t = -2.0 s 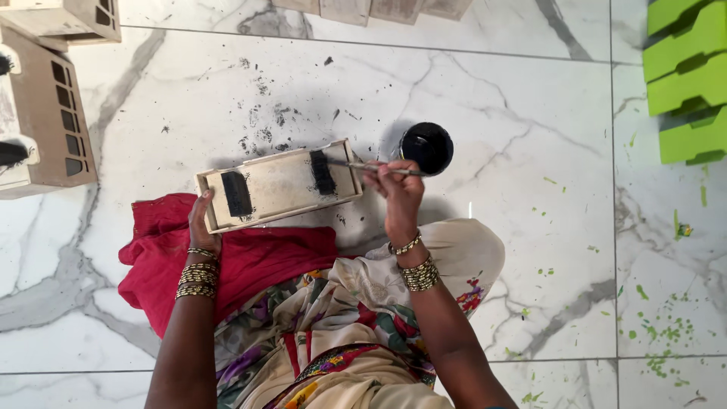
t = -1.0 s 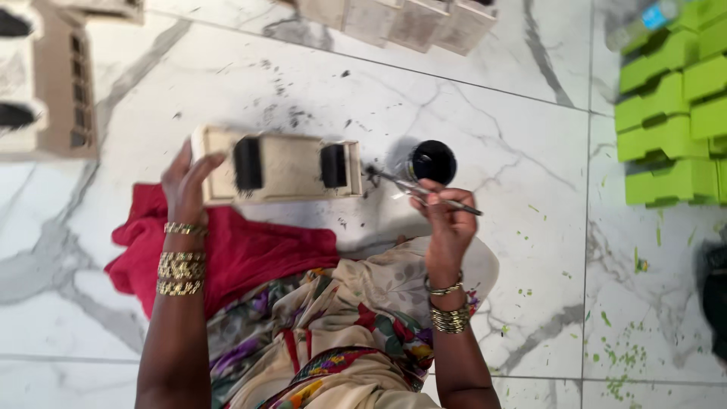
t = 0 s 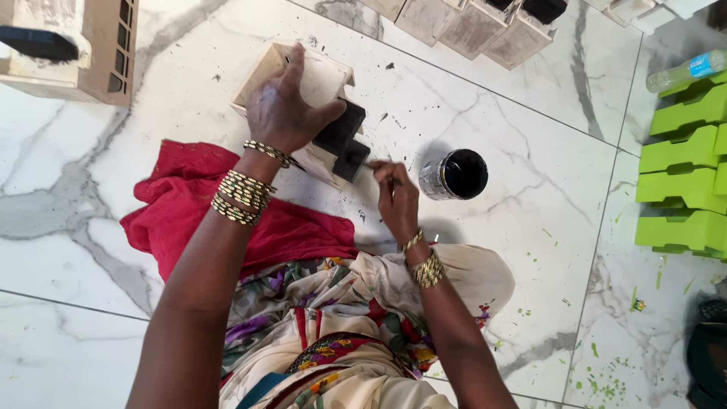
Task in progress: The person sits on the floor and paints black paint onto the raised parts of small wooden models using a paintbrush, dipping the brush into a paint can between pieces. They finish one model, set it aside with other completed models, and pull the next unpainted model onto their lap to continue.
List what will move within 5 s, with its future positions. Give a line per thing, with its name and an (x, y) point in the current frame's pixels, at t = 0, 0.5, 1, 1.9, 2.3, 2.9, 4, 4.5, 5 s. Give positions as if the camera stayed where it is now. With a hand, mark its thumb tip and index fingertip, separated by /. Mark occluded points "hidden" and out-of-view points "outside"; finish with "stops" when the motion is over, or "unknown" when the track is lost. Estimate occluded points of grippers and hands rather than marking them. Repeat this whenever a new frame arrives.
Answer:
wooden model with two black raised parts: (304, 111) (305, 112) (305, 112) (305, 111) (304, 107) (331, 114) (331, 176) (329, 176) (334, 172)
thin paintbrush: (381, 170) (369, 185) (374, 192) (416, 147) (415, 146) (464, 192) (357, 176) (346, 176) (356, 184)
left hand: (342, 111)/(293, 45) (345, 110)/(297, 47) (345, 109)/(299, 45) (341, 82)/(291, 35) (341, 80)/(287, 33) (273, 94)/(248, 82) (258, 161)/(265, 150) (256, 162)/(262, 153) (260, 156)/(268, 148)
right hand: (382, 174)/(383, 177) (371, 186)/(370, 185) (375, 193)/(373, 195) (425, 155)/(435, 154) (421, 156)/(431, 158) (475, 200)/(488, 202) (359, 179)/(369, 187) (348, 179)/(355, 184) (355, 184)/(364, 187)

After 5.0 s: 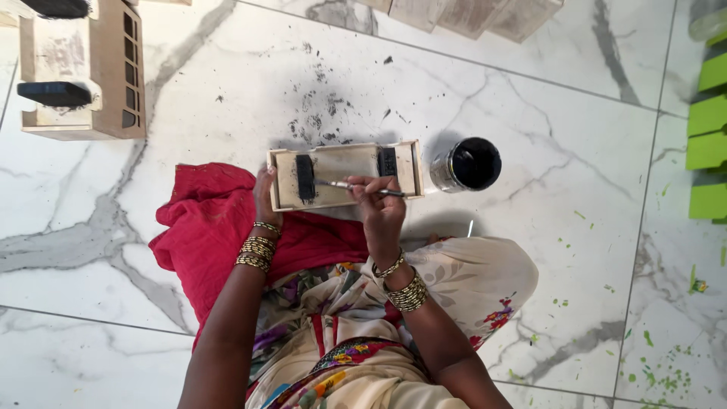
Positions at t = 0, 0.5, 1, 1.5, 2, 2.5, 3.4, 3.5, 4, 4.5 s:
wooden model with two black raised parts: (344, 175) (346, 174) (343, 174) (339, 175) (349, 173) (371, 125) (394, 109) (403, 101) (409, 92) (409, 92)
thin paintbrush: (360, 187) (346, 219) (285, 187) (294, 197) (351, 244) (464, 152) (458, 158) (455, 155) (450, 159) (421, 167)
left hand: (269, 168)/(277, 159) (285, 162)/(287, 153) (265, 152)/(299, 143) (267, 158)/(301, 148) (284, 155)/(297, 148) (300, 114)/(307, 107) (349, 115)/(348, 128) (359, 108)/(359, 121) (127, 114)/(150, 126) (118, 120)/(122, 124)
right hand: (359, 187)/(369, 189) (339, 217)/(341, 228) (280, 216)/(272, 215) (293, 222)/(286, 218) (372, 273)/(357, 278) (465, 161)/(470, 166) (458, 164)/(466, 171) (457, 162)/(464, 168) (451, 163)/(460, 171) (439, 171)/(442, 155)

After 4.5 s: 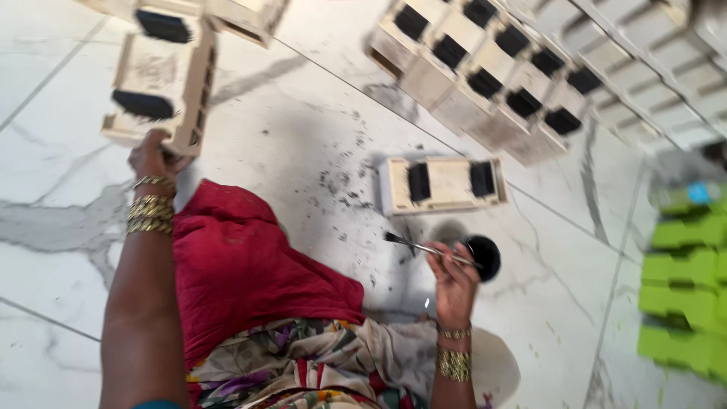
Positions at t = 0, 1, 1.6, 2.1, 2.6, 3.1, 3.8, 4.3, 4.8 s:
wooden model with two black raised parts: (443, 185) (449, 138) (446, 148) stops
wooden model with two black raised parts: (161, 77) (223, 136) (355, 226) (356, 226) (356, 226) (358, 226) (357, 225) (343, 222) (330, 222)
thin paintbrush: (433, 250) (399, 186) (475, 256) (431, 273) (439, 285) (375, 272) (377, 244) (381, 276) (429, 250)
left hand: (165, 124)/(164, 128) (172, 212)/(184, 215) (287, 222)/(295, 198) (294, 200)/(299, 195) (301, 202)/(309, 196) (304, 202)/(307, 192) (302, 202)/(307, 192) (287, 193)/(289, 186) (264, 199)/(271, 194)
right hand: (449, 259)/(453, 245) (424, 185)/(430, 171) (480, 260)/(487, 260) (431, 269)/(430, 273) (433, 287)/(433, 290) (361, 282)/(361, 280) (364, 261)/(362, 258) (393, 291)/(377, 288) (431, 256)/(439, 262)

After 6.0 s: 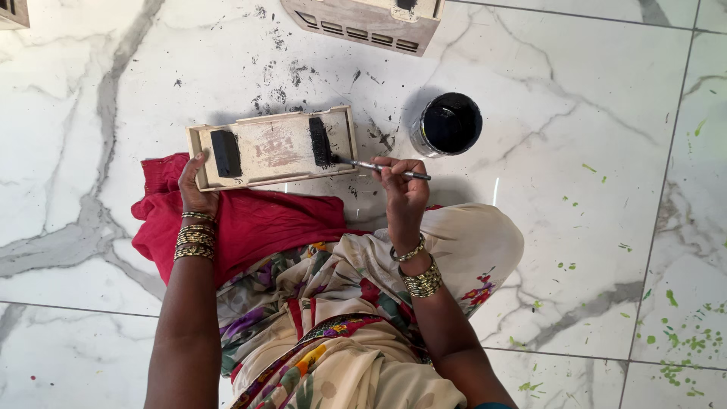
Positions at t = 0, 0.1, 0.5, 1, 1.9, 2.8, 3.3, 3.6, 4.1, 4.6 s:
wooden model with two black raised parts: (273, 148) (274, 147) (280, 145) (290, 140) (303, 135) (331, 129) (327, 134) (322, 139) (319, 145) (317, 147)
thin paintbrush: (382, 168) (377, 166) (352, 152) (362, 176) (321, 154) (306, 164) (306, 132) (316, 158) (326, 164) (320, 176)
left hand: (199, 153)/(207, 148) (200, 153)/(209, 146) (205, 150)/(215, 142) (215, 144)/(225, 135) (227, 136)/(234, 121) (260, 132)/(262, 118) (250, 138)/(253, 127) (242, 147)/(254, 135) (240, 154)/(251, 144) (238, 156)/(251, 148)
right hand: (383, 169)/(392, 170) (383, 168)/(392, 167) (360, 150)/(359, 156) (365, 172)/(366, 179) (327, 154)/(325, 161) (309, 163)/(309, 172) (315, 134)/(317, 141) (322, 161)/(324, 164) (333, 168)/(337, 171) (326, 175)/(330, 177)

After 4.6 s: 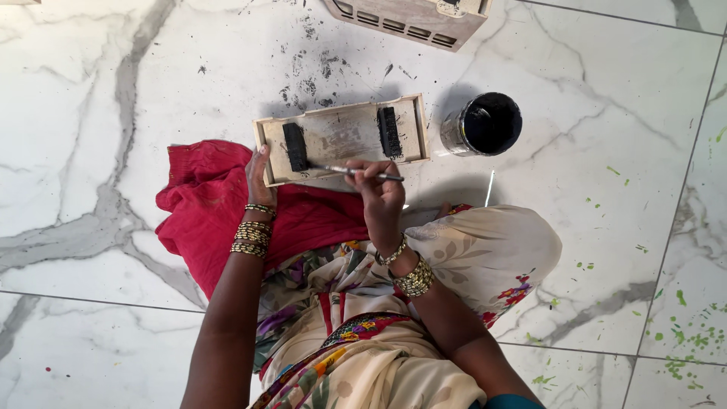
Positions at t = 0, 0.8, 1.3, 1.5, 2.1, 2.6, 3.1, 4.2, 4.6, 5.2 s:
wooden model with two black raised parts: (341, 140) (341, 137) (340, 136) (340, 136) (347, 129) (341, 97) (301, 95) (300, 96) (298, 93) (286, 92)
thin paintbrush: (356, 172) (342, 131) (348, 131) (351, 152) (328, 139) (445, 169) (397, 129) (375, 194) (366, 208) (399, 167)
left hand: (262, 147)/(273, 139) (261, 142)/(270, 134) (261, 140)/(271, 132) (259, 143)/(267, 137) (267, 131)/(274, 117) (258, 56)/(266, 72) (323, 62)/(292, 55) (326, 59)/(296, 52) (323, 56)/(294, 52) (296, 52)/(273, 48)
right hand: (361, 171)/(366, 173) (343, 132)/(348, 136) (351, 131)/(358, 134) (357, 150)/(365, 152) (327, 137)/(328, 143) (451, 172)/(458, 179) (401, 133)/(407, 140) (370, 185)/(369, 199) (372, 203)/(367, 215) (404, 177)/(412, 186)

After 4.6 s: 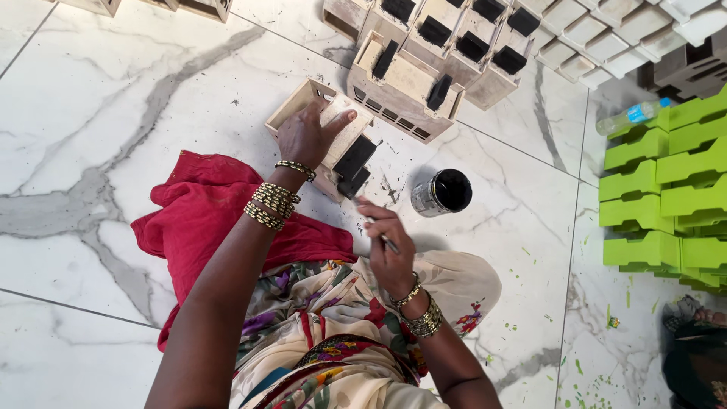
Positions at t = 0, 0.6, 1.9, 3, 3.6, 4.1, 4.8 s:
wooden model with two black raised parts: (324, 139) (315, 135) (316, 138) (320, 181) (325, 179) stops
thin paintbrush: (371, 224) (400, 198) (361, 202) (414, 184) (403, 188) (344, 170) (321, 178)
left hand: (354, 117)/(327, 112) (337, 109)/(313, 105) (342, 113)/(317, 107) (248, 153)/(265, 163) (260, 161)/(270, 163) (263, 159)/(272, 159) (267, 158)/(275, 159)
right hand: (374, 222)/(373, 228) (402, 206)/(408, 213) (367, 204)/(357, 204) (416, 186)/(421, 188) (405, 192)/(406, 194) (347, 175)/(346, 180) (327, 175)/(323, 181)

